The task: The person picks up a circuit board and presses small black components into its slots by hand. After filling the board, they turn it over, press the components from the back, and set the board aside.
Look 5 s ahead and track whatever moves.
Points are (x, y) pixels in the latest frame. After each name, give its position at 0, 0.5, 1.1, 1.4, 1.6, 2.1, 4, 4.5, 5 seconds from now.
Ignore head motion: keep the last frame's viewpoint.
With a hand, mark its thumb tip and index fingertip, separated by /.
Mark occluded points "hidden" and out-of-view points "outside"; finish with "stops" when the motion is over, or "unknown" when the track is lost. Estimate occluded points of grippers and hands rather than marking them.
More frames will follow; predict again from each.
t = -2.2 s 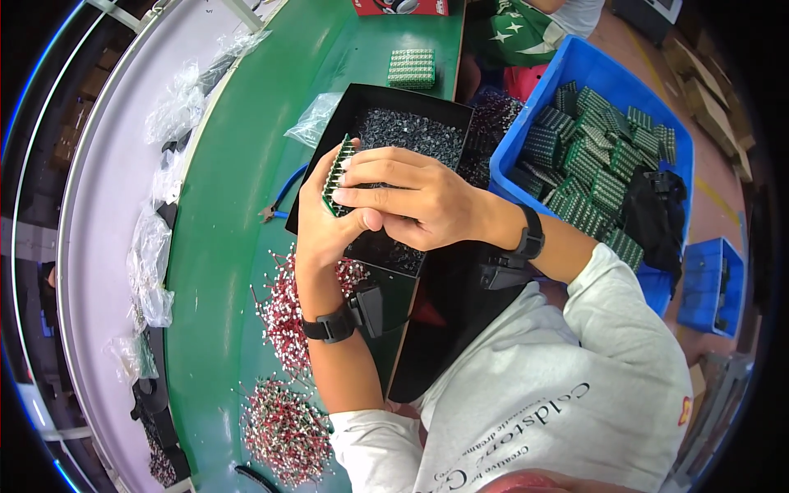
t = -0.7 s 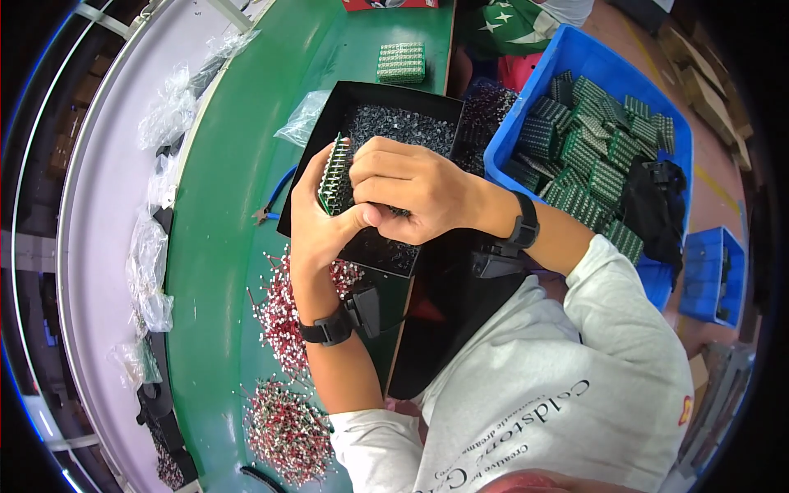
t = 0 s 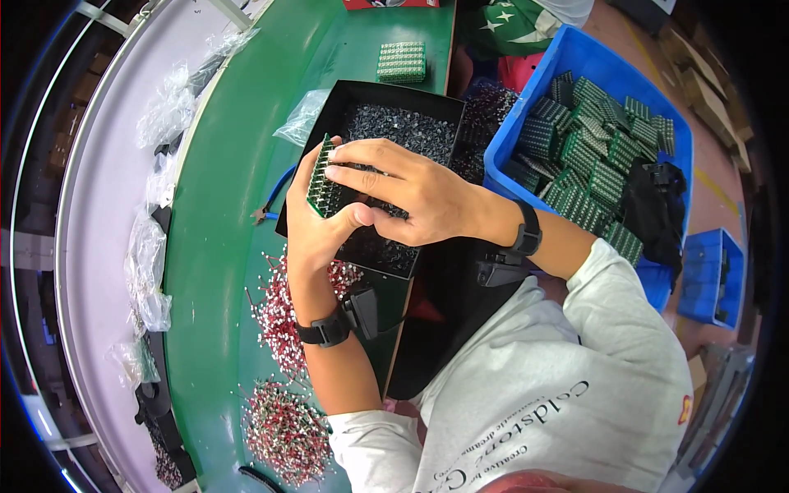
green circuit board panel: (323, 177) (326, 177) (334, 178) (333, 176) (328, 175) (344, 178) (341, 178) (332, 175) (339, 176)
left hand: (375, 215)/(337, 139) (355, 216)/(337, 138) (381, 222)/(345, 143) (375, 213)/(342, 142) (375, 214)/(339, 141) (388, 219)/(346, 145) (390, 224)/(344, 145) stops
right hand: (366, 210)/(332, 173) (389, 174)/(362, 153) (381, 191)/(347, 167) (389, 185)/(369, 167) (384, 194)/(349, 172) (387, 197)/(361, 178) (372, 213)/(354, 197) (376, 219)/(344, 207) (393, 215)/(371, 204)

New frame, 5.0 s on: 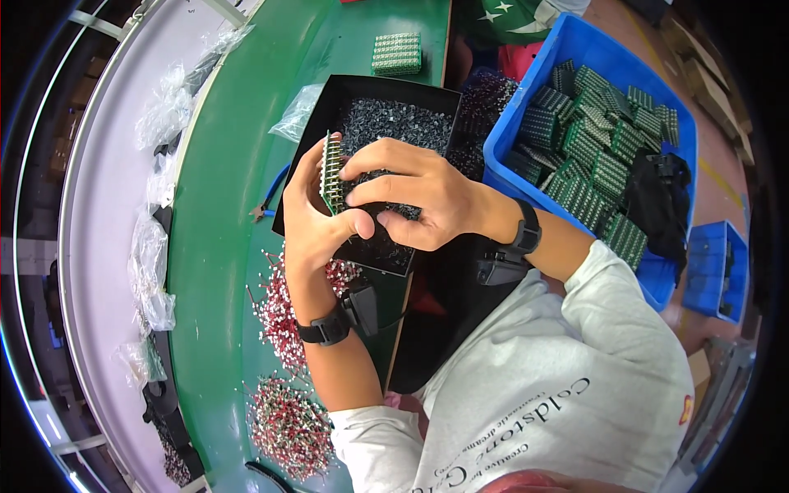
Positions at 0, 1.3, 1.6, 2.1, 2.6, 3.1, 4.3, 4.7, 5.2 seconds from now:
green circuit board panel: (332, 174) (312, 189) (318, 190) (321, 192) (325, 190) (326, 192) hidden hidden hidden
left hand: (380, 224)/(336, 138) (226, 194)/(321, 138) (237, 185)/(328, 146) (249, 181)/(329, 154) (248, 175)/(335, 154) (258, 168)/(340, 152) (308, 130)/(379, 145) (306, 131)/(379, 159) (303, 130)/(380, 153)
right hand: (388, 211)/(364, 202) (353, 155)/(340, 148) (338, 162)/(329, 154) (342, 173)/(340, 167) (345, 171)/(341, 162) (354, 169)/(346, 162) (389, 112)/(376, 104) (405, 107)/(393, 102) (396, 115)/(380, 110)

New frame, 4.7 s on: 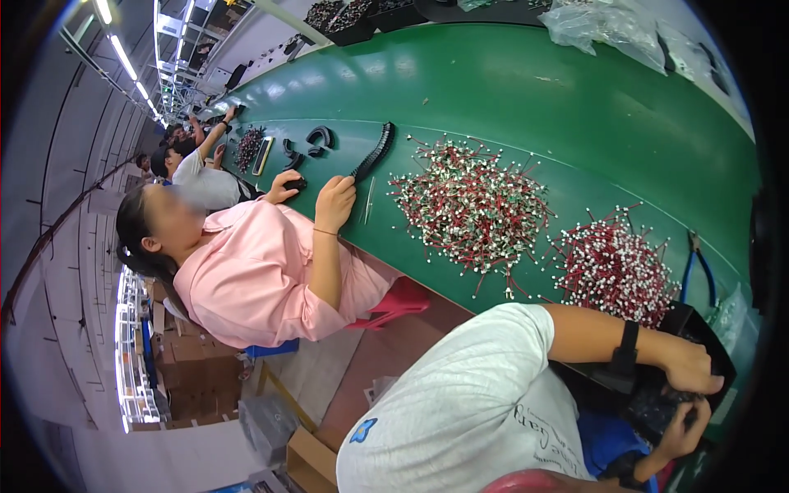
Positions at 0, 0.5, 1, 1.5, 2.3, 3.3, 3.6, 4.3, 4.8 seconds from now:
left hand: (722, 378)/(682, 399) (725, 368)/(685, 395) (724, 369)/(688, 392) (718, 383)/(683, 395) (716, 385)/(679, 398) (706, 395)/(676, 398) (706, 395)/(677, 397) (707, 397)/(676, 395) (710, 403)/(682, 406)

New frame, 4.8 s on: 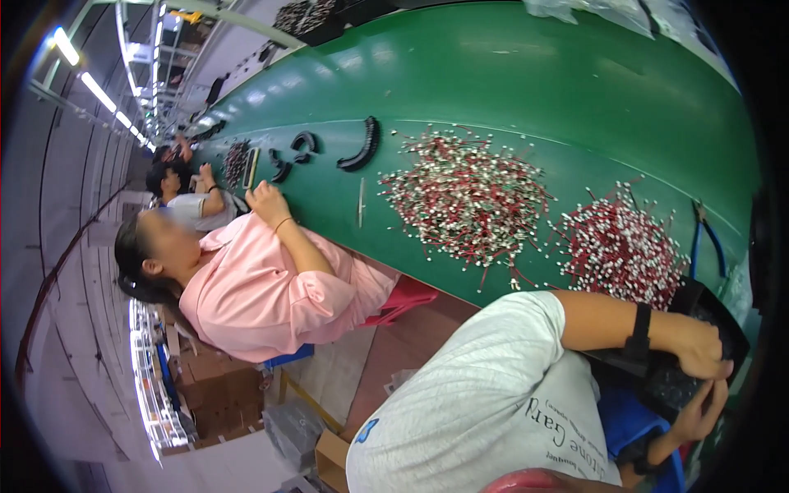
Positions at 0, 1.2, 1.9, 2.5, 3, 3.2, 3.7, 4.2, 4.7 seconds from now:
green circuit board panel: hidden (707, 342) (709, 350) (715, 348) (719, 350) (722, 356) (719, 347) stops
left hand: (724, 369)/(697, 373) (740, 296)/(715, 341) (741, 323)/(715, 342) (739, 332)/(726, 334) (741, 334)/(732, 331) (742, 344)/(738, 333) (741, 341)/(733, 321) (740, 337)/(732, 321) (736, 354)/(729, 324)
right hand: (713, 383)/(722, 375) (701, 366)/(710, 366) (690, 371)/(702, 375) (687, 362)/(708, 363) (690, 364)/(708, 367) (690, 362)/(713, 359) (694, 363)/(708, 364) (692, 363)/(701, 366) (685, 363)/(706, 358)

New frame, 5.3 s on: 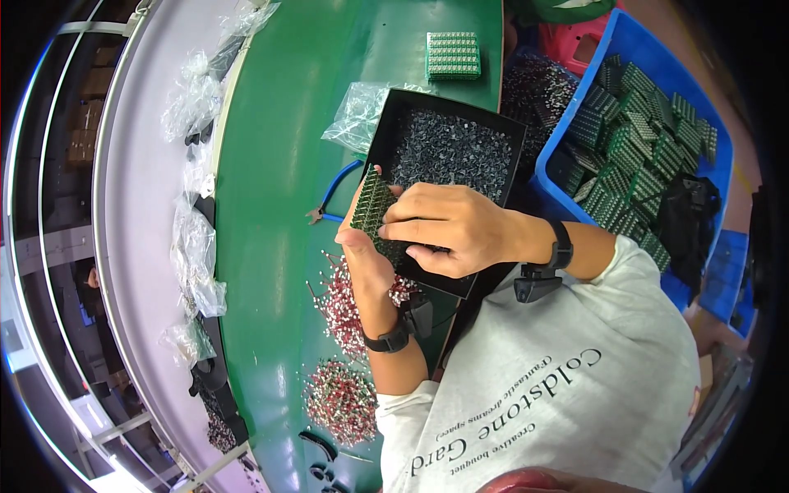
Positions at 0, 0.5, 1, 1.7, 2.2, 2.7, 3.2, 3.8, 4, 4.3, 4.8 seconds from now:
green circuit board panel: (375, 213) (382, 222) (382, 218) (381, 218) (377, 221) (368, 225) (379, 231) (379, 237) (373, 235) (376, 233) (383, 234)
left hand: (335, 241)/(374, 171) (344, 233)/(376, 173) (342, 237)/(383, 176) (348, 236)/(387, 175) (334, 240)/(378, 176) (300, 247)/(342, 173) (296, 234)/(386, 184) (299, 235)/(390, 190) (293, 236)/(386, 187) (299, 238)/(379, 184) (312, 235)/(382, 188)
right hand: (417, 245)/(392, 235) (424, 234)/(415, 232) (419, 236)/(395, 227) (407, 240)/(399, 235) (419, 229)/(421, 221) (409, 224)/(390, 210) (420, 221)/(409, 220) (423, 212)/(420, 208) (420, 220)/(417, 212) (414, 237)/(401, 231) (415, 237)/(405, 231)

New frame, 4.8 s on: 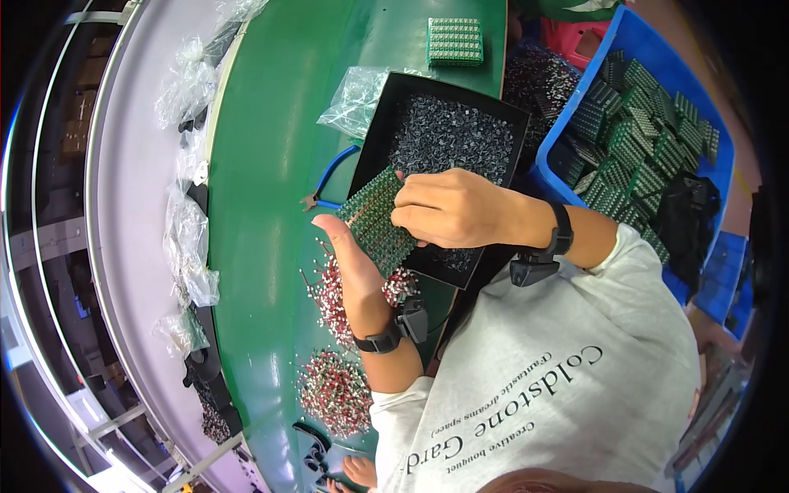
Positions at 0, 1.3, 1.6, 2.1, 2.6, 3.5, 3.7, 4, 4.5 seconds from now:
left hand: (305, 220)/(379, 173) (300, 224)/(375, 175) (313, 224)/(365, 174) (303, 228)/(371, 177) (334, 218)/(370, 176) (295, 238)/(366, 173) (300, 233)/(372, 176) (311, 223)/(379, 171) (299, 232)/(363, 175)
right hand: (413, 224)/(403, 218) (421, 209)/(422, 208) (400, 244)/(396, 240) (412, 224)/(417, 220) (402, 243)/(399, 246) (413, 231)/(400, 219) (413, 231)/(404, 220) (421, 221)/(415, 219) (415, 220)/(400, 213)

